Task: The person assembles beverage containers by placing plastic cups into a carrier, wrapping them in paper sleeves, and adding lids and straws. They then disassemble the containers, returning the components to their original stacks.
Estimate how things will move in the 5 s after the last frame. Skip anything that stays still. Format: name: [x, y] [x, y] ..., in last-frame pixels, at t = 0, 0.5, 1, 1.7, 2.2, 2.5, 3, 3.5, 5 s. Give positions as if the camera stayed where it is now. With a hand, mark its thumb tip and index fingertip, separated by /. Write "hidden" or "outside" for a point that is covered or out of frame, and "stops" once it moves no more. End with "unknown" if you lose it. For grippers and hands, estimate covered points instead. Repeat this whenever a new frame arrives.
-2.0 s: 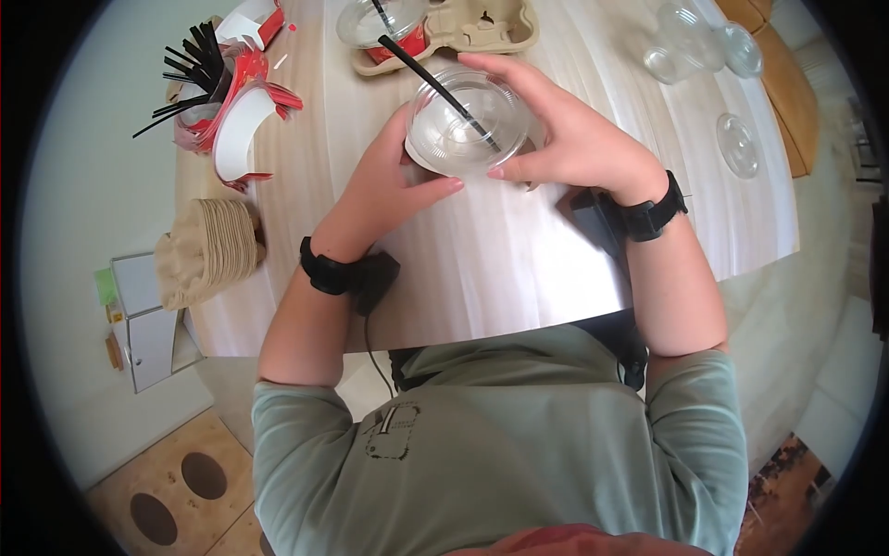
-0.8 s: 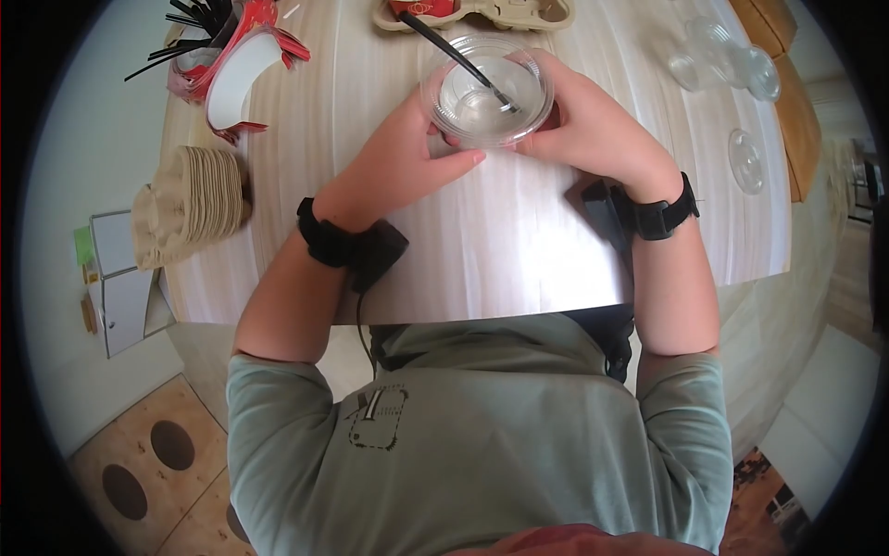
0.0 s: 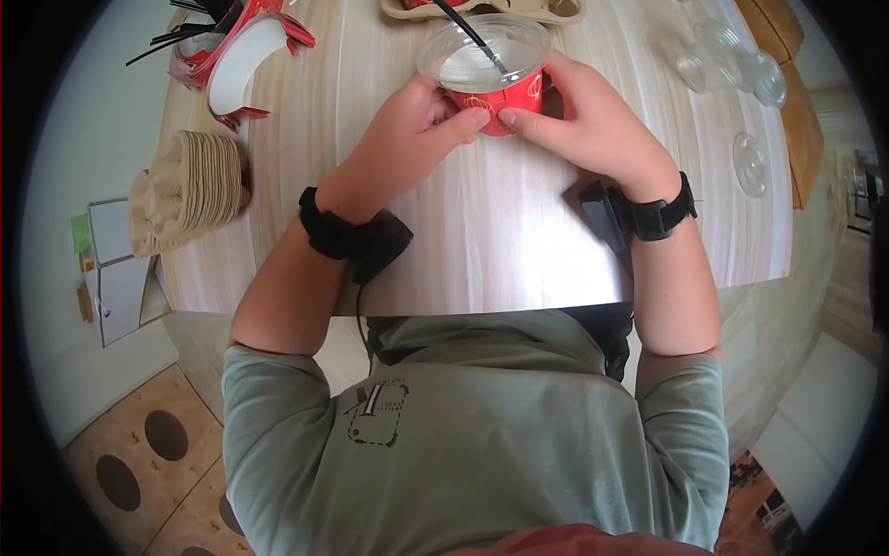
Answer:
clear lidded cup with red sleeve and straw: [490, 78] [487, 78] [481, 77] [479, 75] [473, 82] [481, 68] [487, 69] [506, 48] outside
left hand: [476, 112]/[479, 62] [482, 107]/[480, 73] [482, 104]/[485, 83] [493, 124]/[478, 58] [478, 110]/[450, 32] [471, 105]/[463, 56] [478, 116]/[466, 42] [471, 108]/[444, 28] [444, 86]/[451, 55]
right hand: [508, 117]/[502, 64] [507, 111]/[506, 56] [495, 108]/[505, 31] [502, 113]/[512, 11] [501, 125]/[492, 36] [506, 102]/[504, 32] [504, 125]/[511, 12] [516, 105]/outside outside

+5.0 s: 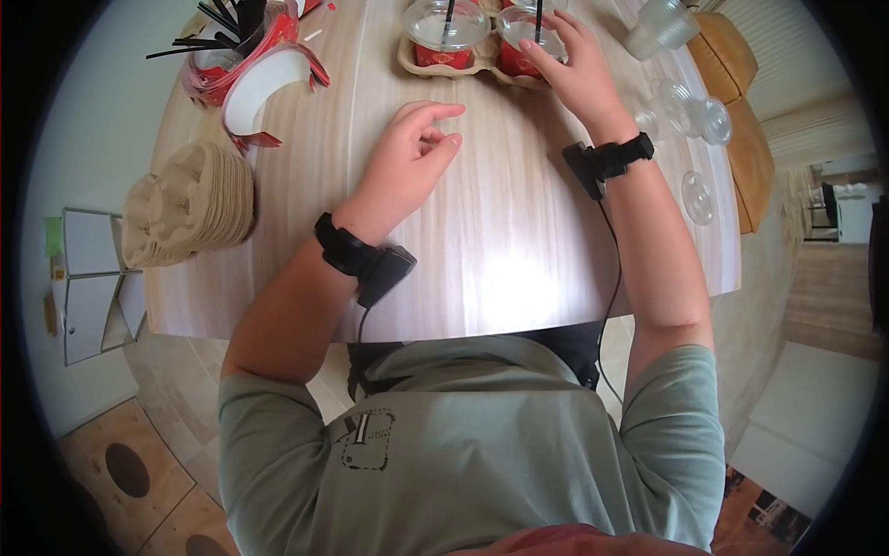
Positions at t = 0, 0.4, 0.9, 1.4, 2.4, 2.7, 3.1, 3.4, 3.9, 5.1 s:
black straw: [449, 14] [449, 14] [449, 14] [449, 14] [449, 14] [449, 14] [449, 14] [449, 14] [449, 14] outside
clear plastic lid: [697, 197] [697, 197] [697, 197] [698, 194] [700, 188] [699, 167] [690, 140] [687, 128] [689, 137] [689, 137]
left hand: [455, 139]/[462, 113] [457, 142]/[466, 117] [455, 141]/[462, 118] [453, 140]/[459, 118] [454, 140]/[460, 120] [450, 137]/[457, 120] [452, 138]/[459, 124] [455, 140]/[462, 124] [417, 108]/[407, 74] [492, 57]/outside
right hand: [518, 48]/[543, 12] [517, 57]/[539, 19] [594, 72]/[617, 47] [643, 136]/[650, 129] [691, 194]/[711, 174] [688, 171]/[707, 156] [679, 144]/[704, 135] [682, 149]/[698, 149] [629, 101]/[611, 88] [564, 104]/[557, 81]

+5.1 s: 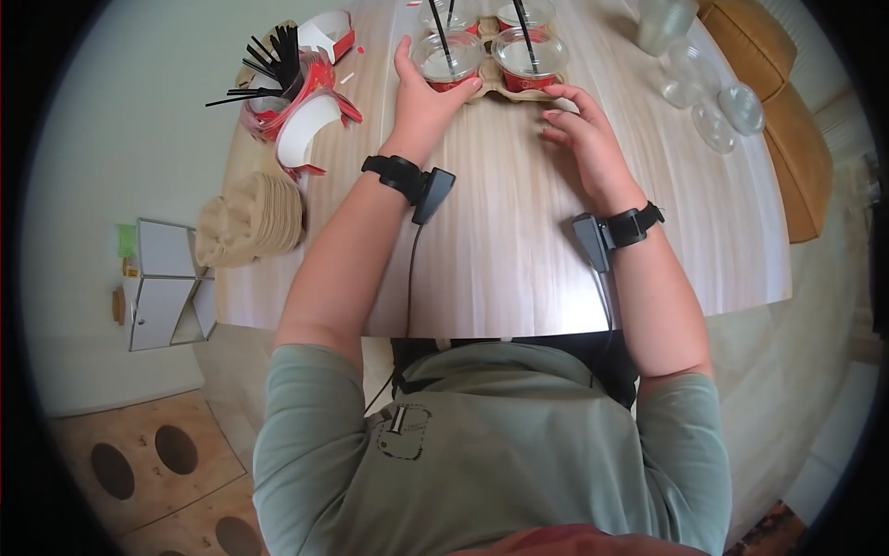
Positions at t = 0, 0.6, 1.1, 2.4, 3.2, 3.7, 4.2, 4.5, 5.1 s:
clear plastic cup: [449, 64] [446, 60] [480, 121] [508, 162] [510, 159] [501, 164] [503, 164] [502, 166] [508, 157]
clear plastic lid: [449, 54] [437, 48] [481, 114] [511, 158] [509, 153] [502, 160] [505, 160] [502, 164] [510, 151]
black straw: [439, 29] [409, 21] [474, 74] [573, 112] [514, 161] [214, 43] [242, 71] [261, 71] hidden
red paper cup sleeve: [451, 82] [462, 75] [478, 140] [499, 171] hidden hidden hidden hidden [495, 180]
left hand: [480, 80]/[411, 40] [460, 61]/[414, 44] [507, 157]/[432, 71] [522, 207]/[490, 118] [513, 192]/[531, 171] [200, 43]/[198, 38] [230, 64]/[229, 63] [256, 72]/[245, 64] [476, 219]/[456, 118]
right hand: [553, 112]/[547, 91] [552, 116]/[545, 92] [563, 105]/[558, 80] [564, 113]/[549, 95] [521, 157]/[495, 131] [494, 202]/[481, 130] [499, 204]/[487, 135] [497, 209]/[484, 140] [503, 191]/[495, 123]

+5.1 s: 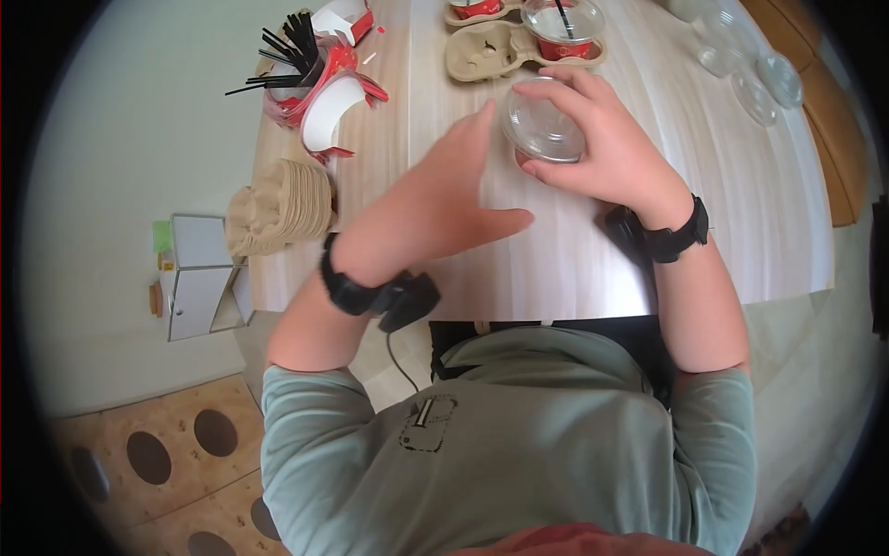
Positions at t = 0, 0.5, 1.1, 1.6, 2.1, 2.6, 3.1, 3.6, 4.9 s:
clear plastic cup: [542, 128] [543, 133] [541, 150] [543, 149] [538, 136] [542, 163] [567, 161] [574, 160] [679, 44]
clear plastic lid: [543, 121] [544, 127] [546, 148] [555, 145] [556, 131] [556, 159] [646, 131] [759, 167] [770, 181]
red paper cup sleeve: [529, 153] [528, 149] [533, 162] [540, 161] [539, 162] [538, 164] [555, 169] [564, 167] [575, 172]
left hand: [510, 195]/[481, 88] [571, 160]/[551, 91] [569, 176]/[556, 112] [571, 177]/[558, 114] [563, 170]/[535, 104] [567, 188]/[560, 136] [577, 218]/[571, 118] [579, 217]/[572, 119] [580, 213]/[575, 140]
right hand: [538, 164]/[524, 91] [538, 156]/[525, 93] [531, 173]/[509, 112] [539, 170]/[519, 109] [522, 155]/[533, 95] [530, 185]/[515, 120] [610, 163]/[603, 84] [735, 179]/[749, 132] [656, 110]/[651, 17]

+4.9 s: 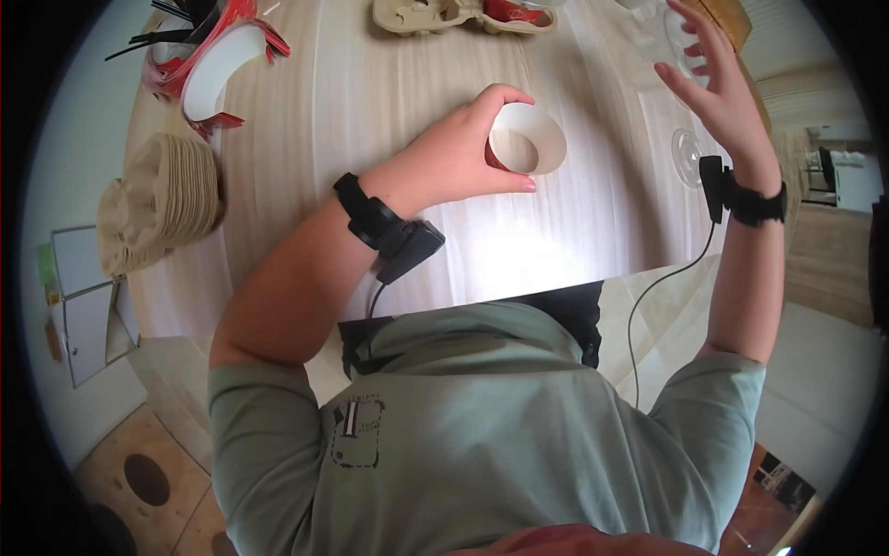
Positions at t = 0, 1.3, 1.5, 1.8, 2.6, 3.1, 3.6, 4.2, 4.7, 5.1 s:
clear lidded cup with red sleeve and straw: [521, 8] [521, 8] [521, 8] [521, 8] [521, 8] [521, 8] [521, 8] outside outside outside
red paper cup sleeve: [525, 140] [495, 97] [499, 98] [503, 89] [244, 59] [234, 69] [245, 72] [226, 73] stops
left hand: [531, 185]/[526, 107] [485, 77]/[483, 52] [484, 75]/[486, 54] [473, 68]/[470, 42] [236, 73]/[222, 46] [230, 96]/[209, 76] [277, 56]/[251, 25] [582, 26]/outside [579, 14]/outside outside
right hand: [642, 93]/[654, 9] [505, 96]/[502, 36] [514, 91]/[510, 37] [544, 71]/[534, 35] [548, 82]/[531, 43] [556, 76]/[534, 47] [570, 66]/[557, 49] [565, 59]/[567, 29] [553, 66]/[561, 31] [559, 64]/[563, 34]

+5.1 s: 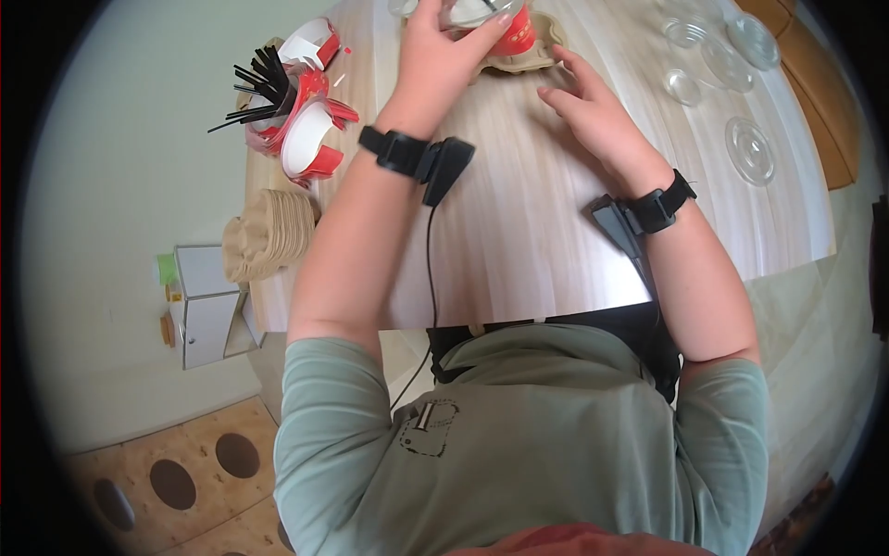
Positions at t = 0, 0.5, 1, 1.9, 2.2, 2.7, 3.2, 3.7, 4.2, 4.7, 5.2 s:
clear lidded cup with red sleeve and straw: [495, 19] [516, 114] [524, 141] [532, 150] [531, 148] [537, 152] [536, 146] [534, 149] [535, 143] [538, 146] [541, 152]
left hand: [513, 11]/outside [535, 162]/[455, 61] [533, 185]/[496, 90] [533, 183]/[523, 117] [537, 182]/[527, 119] [538, 184]/[527, 119] [529, 176]/[521, 117] [532, 179]/[519, 116] [535, 174]/[523, 115] [536, 181]/[523, 118] [533, 192]/[528, 121]
right hand: [543, 88]/[555, 53] [520, 142]/[515, 50] [510, 187]/[489, 94] [512, 176]/[477, 102] [508, 178]/[480, 103] [505, 182]/[480, 106] [504, 172]/[482, 102] [500, 179]/[481, 106] [499, 178]/[474, 105] [506, 187]/[470, 110] [511, 197]/[470, 123]

